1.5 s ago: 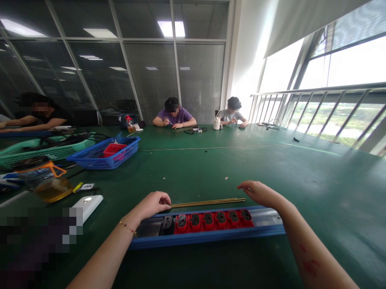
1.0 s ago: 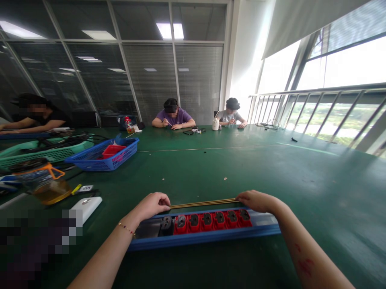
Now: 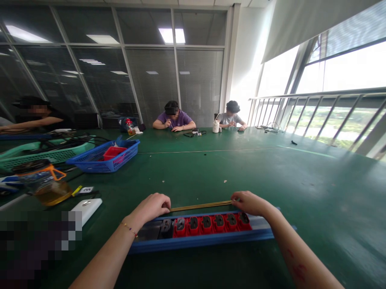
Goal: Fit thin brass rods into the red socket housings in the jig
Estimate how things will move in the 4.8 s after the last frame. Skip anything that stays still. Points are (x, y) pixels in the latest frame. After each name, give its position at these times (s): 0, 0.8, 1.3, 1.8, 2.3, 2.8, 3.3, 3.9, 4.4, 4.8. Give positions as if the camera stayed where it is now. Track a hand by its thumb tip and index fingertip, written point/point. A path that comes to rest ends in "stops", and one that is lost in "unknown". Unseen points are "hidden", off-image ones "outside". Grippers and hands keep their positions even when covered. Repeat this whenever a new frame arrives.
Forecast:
bunch of thin brass rods: (201, 206) (203, 194) (202, 200) (206, 216) (208, 216) (207, 217) (205, 217) (203, 218) (198, 200) (196, 199)
left hand: (169, 211)/(170, 212) (175, 195)/(173, 204) (169, 203)/(171, 203) (169, 214)/(166, 217) (170, 217)/(166, 221) (169, 220)/(167, 221) (166, 221)/(165, 223) (162, 219)/(161, 224) (152, 201)/(154, 197) (165, 196)/(167, 199)
right hand: (233, 202)/(232, 202) (231, 202)/(226, 189) (238, 202)/(241, 210) (244, 223)/(237, 206) (241, 227)/(236, 212) (237, 214)/(235, 208) (237, 219)/(235, 207) (237, 216)/(235, 207) (241, 209)/(236, 193) (229, 212)/(225, 214)

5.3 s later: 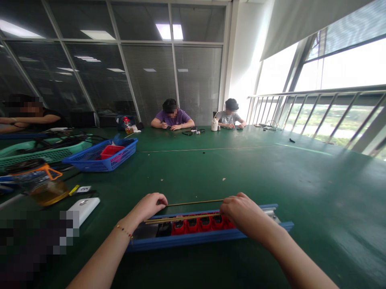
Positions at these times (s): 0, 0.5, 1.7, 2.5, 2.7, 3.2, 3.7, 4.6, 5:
bunch of thin brass rods: (194, 203) (202, 201) (194, 204) (198, 205) (202, 201) (197, 204) (202, 203) stops
right hand: (228, 211)/(226, 218) (247, 192)/(244, 196) (224, 205)/(220, 204) (233, 199)/(230, 204) (243, 194)/(241, 197) (229, 198)/(224, 202) (247, 202)/(243, 200) (234, 196)/(233, 197) (235, 193)/(239, 200)

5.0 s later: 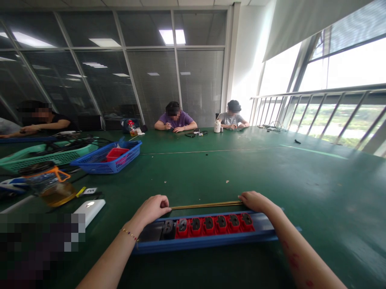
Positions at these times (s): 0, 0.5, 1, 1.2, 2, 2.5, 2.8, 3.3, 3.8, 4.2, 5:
bunch of thin brass rods: (205, 205) (203, 206) (201, 206) (202, 205) (224, 238) (211, 222) (209, 219) (209, 223) (209, 224) (209, 224) (214, 274)
left hand: (171, 209)/(168, 209) (170, 209)/(169, 211) (167, 210)/(170, 211) (171, 206)/(172, 209) (173, 237)/(182, 228) (164, 229)/(166, 219) (158, 217)/(161, 209) (162, 222)/(166, 219) (166, 223)/(167, 220) (164, 225)/(163, 230) (156, 275)/(148, 287)
right hand: (239, 196)/(243, 203) (231, 199)/(235, 201) (233, 205)/(232, 205) (231, 207)/(232, 204) (268, 219)/(267, 235) (250, 203)/(250, 202) (248, 202)/(249, 206) (248, 207)/(249, 214) (249, 210)/(251, 216) (247, 208)/(251, 222) (261, 248)/(274, 267)

